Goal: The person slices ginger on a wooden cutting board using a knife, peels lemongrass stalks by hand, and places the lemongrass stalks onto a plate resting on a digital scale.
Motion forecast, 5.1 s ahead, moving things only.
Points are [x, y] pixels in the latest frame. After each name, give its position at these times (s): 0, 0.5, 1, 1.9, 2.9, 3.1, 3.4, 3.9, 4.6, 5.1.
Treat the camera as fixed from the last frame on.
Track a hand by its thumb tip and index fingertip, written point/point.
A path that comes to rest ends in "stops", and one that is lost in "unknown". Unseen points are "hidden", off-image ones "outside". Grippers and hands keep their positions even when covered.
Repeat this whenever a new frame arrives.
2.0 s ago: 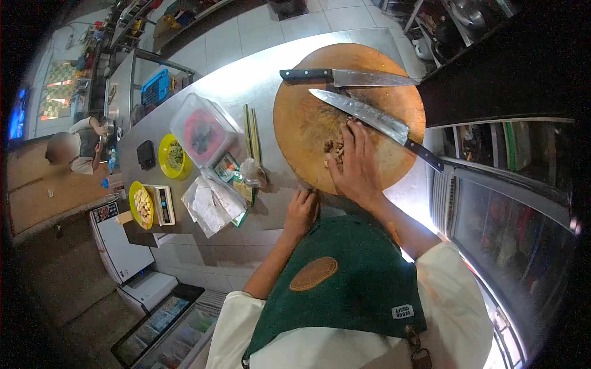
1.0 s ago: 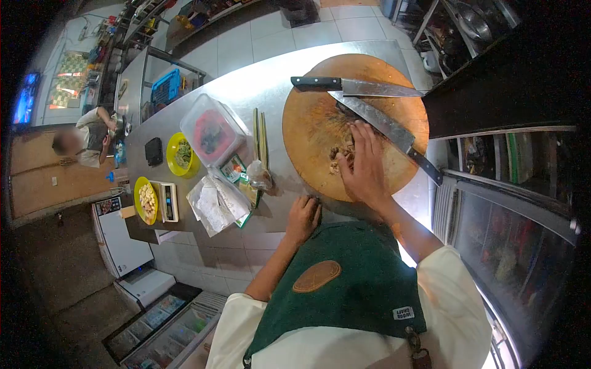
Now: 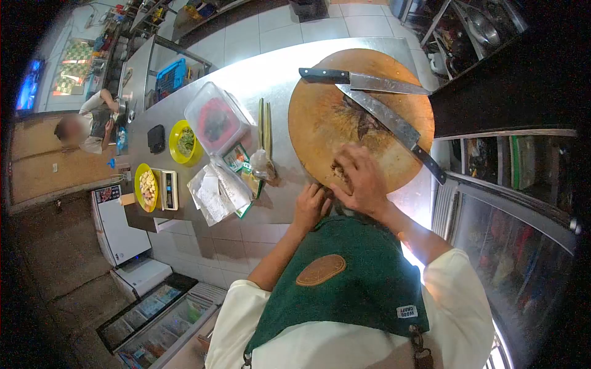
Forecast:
pile of ginger peel scraps: [340, 173] [338, 178] [336, 182] hidden hidden hidden hidden [371, 187] [376, 186] [373, 192]
left hand: [327, 196]/[328, 190] [322, 195]/[321, 189] [307, 196]/[307, 198] [310, 193]/[310, 195] [313, 188]/[313, 189] [314, 188]/[314, 189] [315, 189]/[316, 190] [323, 191]/[320, 189] [364, 191]/[367, 188] [354, 193]/[364, 190]
right hand: [340, 178]/[342, 149] [322, 186]/[331, 148] [330, 186]/[331, 177] [328, 188]/[336, 171] [338, 186]/[340, 177] [336, 185]/[342, 181] [333, 182]/[341, 182] [369, 119]/[373, 144] [384, 207]/[387, 199] [382, 203]/[382, 201]

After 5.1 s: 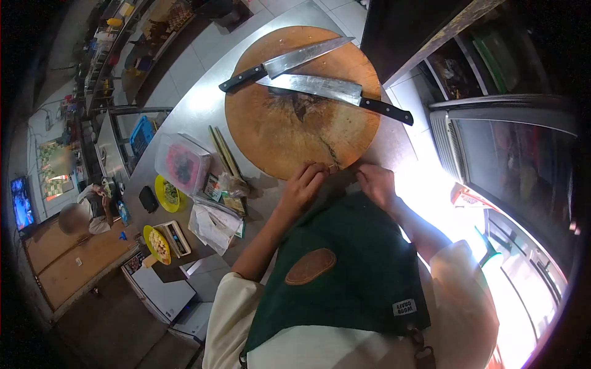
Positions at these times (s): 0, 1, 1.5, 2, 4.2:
pile of ginger peel scraps: [331, 169] [341, 182] [344, 187] hidden [249, 220]
left hand: [319, 177]/[326, 170] [344, 193]/[349, 182] [322, 179]/[323, 159] [352, 196]/[365, 182] [303, 312]/[303, 312]
right hand: [359, 172]/[359, 170] [348, 175]/[338, 168] [342, 168]/[332, 176] [358, 168]/[352, 174] [254, 212]/[249, 207]

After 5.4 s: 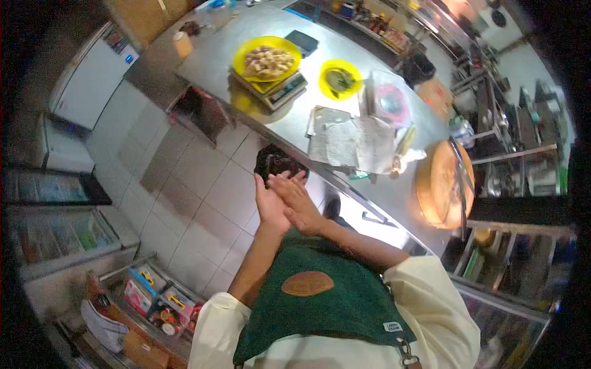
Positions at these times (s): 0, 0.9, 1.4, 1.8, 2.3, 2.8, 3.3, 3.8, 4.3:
notebook with white pages: [349, 141] [349, 141] [350, 139] [351, 131] [353, 127] [366, 125] stops
left hand: [261, 177]/[285, 166] [247, 247]/[247, 252] [277, 202]/[276, 201] [328, 165]/[322, 159] [335, 163]/[336, 147] [338, 164]/[339, 145] unknown
right hand: [280, 201]/[278, 170] [381, 192]/[385, 183] [378, 140]/[380, 132] [350, 160]/[349, 138] [360, 155]/[360, 131] [350, 162]/[353, 134] [348, 164]/[352, 135] [406, 128]/[410, 124] [404, 141]/[409, 148]

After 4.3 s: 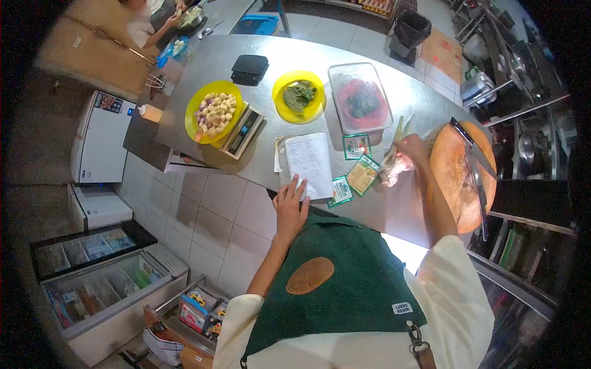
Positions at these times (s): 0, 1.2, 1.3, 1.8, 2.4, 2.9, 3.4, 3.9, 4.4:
thin lemongrass stalk: [397, 143] [379, 159] [366, 144] stops
thick lemongrass stalk: [396, 137] [396, 137] [396, 137] [399, 138] [337, 156] [306, 163] [273, 170] [254, 186] [254, 178]
split lemongrass outer husk: hidden hidden hidden hidden hidden hidden [325, 156] [287, 172] [297, 162]
left hand: [307, 197]/[305, 178] [330, 195]/[325, 182] [327, 195]/[322, 182] [323, 193]/[321, 184] [329, 187]/[329, 180] [306, 190]/[306, 188] [293, 179]/[293, 179] [257, 181]/[264, 183] [246, 184]/[270, 190]
right hand: [394, 140]/[404, 145] [366, 160]/[369, 158] [372, 157]/[374, 156] [394, 145]/[403, 147] [338, 169]/[341, 159] [312, 178]/[311, 176] [315, 166]/[313, 169] [295, 179]/[294, 186] [281, 185]/[283, 183]

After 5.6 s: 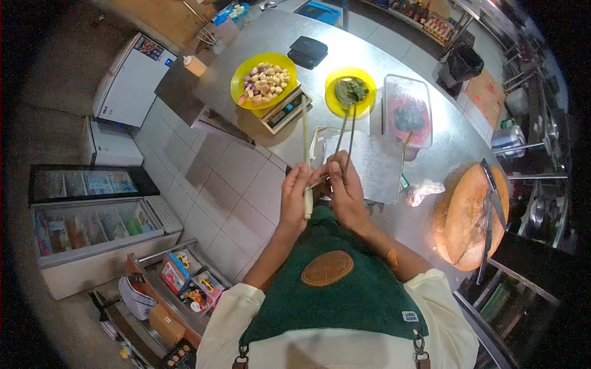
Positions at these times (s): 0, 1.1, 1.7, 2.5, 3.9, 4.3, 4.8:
thick lemongrass stalk: [307, 159] [267, 183] [213, 190] [229, 194] [339, 187] [370, 213] [366, 210]
split lemongrass outer husk: [345, 148] [300, 164] [273, 170] hidden hidden hidden hidden
green lemongrass outer husk: hidden hidden hidden hidden [362, 181] [394, 209] [382, 194]
left hand: [303, 163]/[311, 171] [260, 175]/[275, 180] [211, 194]/[218, 189] [221, 193]/[232, 212] [330, 194]/[330, 203] [370, 205]/[372, 209] [365, 182]/[365, 192]
right hand: [333, 161]/[325, 167] [299, 177]/[303, 190] [277, 181]/[279, 180] [229, 180]/[228, 176] [355, 186]/[351, 184] [402, 200]/[392, 203] [378, 218]/[375, 207]

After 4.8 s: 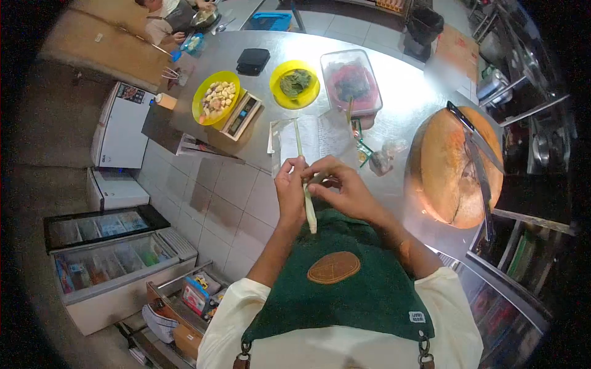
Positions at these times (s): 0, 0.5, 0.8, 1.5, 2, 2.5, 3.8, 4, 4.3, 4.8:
thick lemongrass stalk: [304, 180] [277, 182] [266, 190] [243, 196] [226, 207] [215, 220] [244, 192] [232, 190] [190, 158] [211, 183]
green lemongrass outer husk: [315, 160] [303, 151] [291, 150] [260, 170] [281, 186] [268, 192] hidden hidden hidden hidden
left hand: [299, 155]/[304, 164] [265, 163]/[272, 169] [252, 170]/[259, 177] [227, 180]/[235, 186] [216, 198]/[221, 201] [197, 210]/[205, 212] [232, 183]/[234, 184] [216, 185]/[219, 187] [180, 163]/[181, 165] [203, 189]/[204, 190]
right hand: [312, 183]/[309, 174] [289, 171]/[288, 176] [280, 173]/[279, 180] [250, 211]/[255, 209] [250, 212]/[253, 212] [261, 208]/[259, 204] [275, 218]/[275, 217] [279, 211]/[276, 206] [290, 207]/[286, 202] [271, 165]/[259, 144]

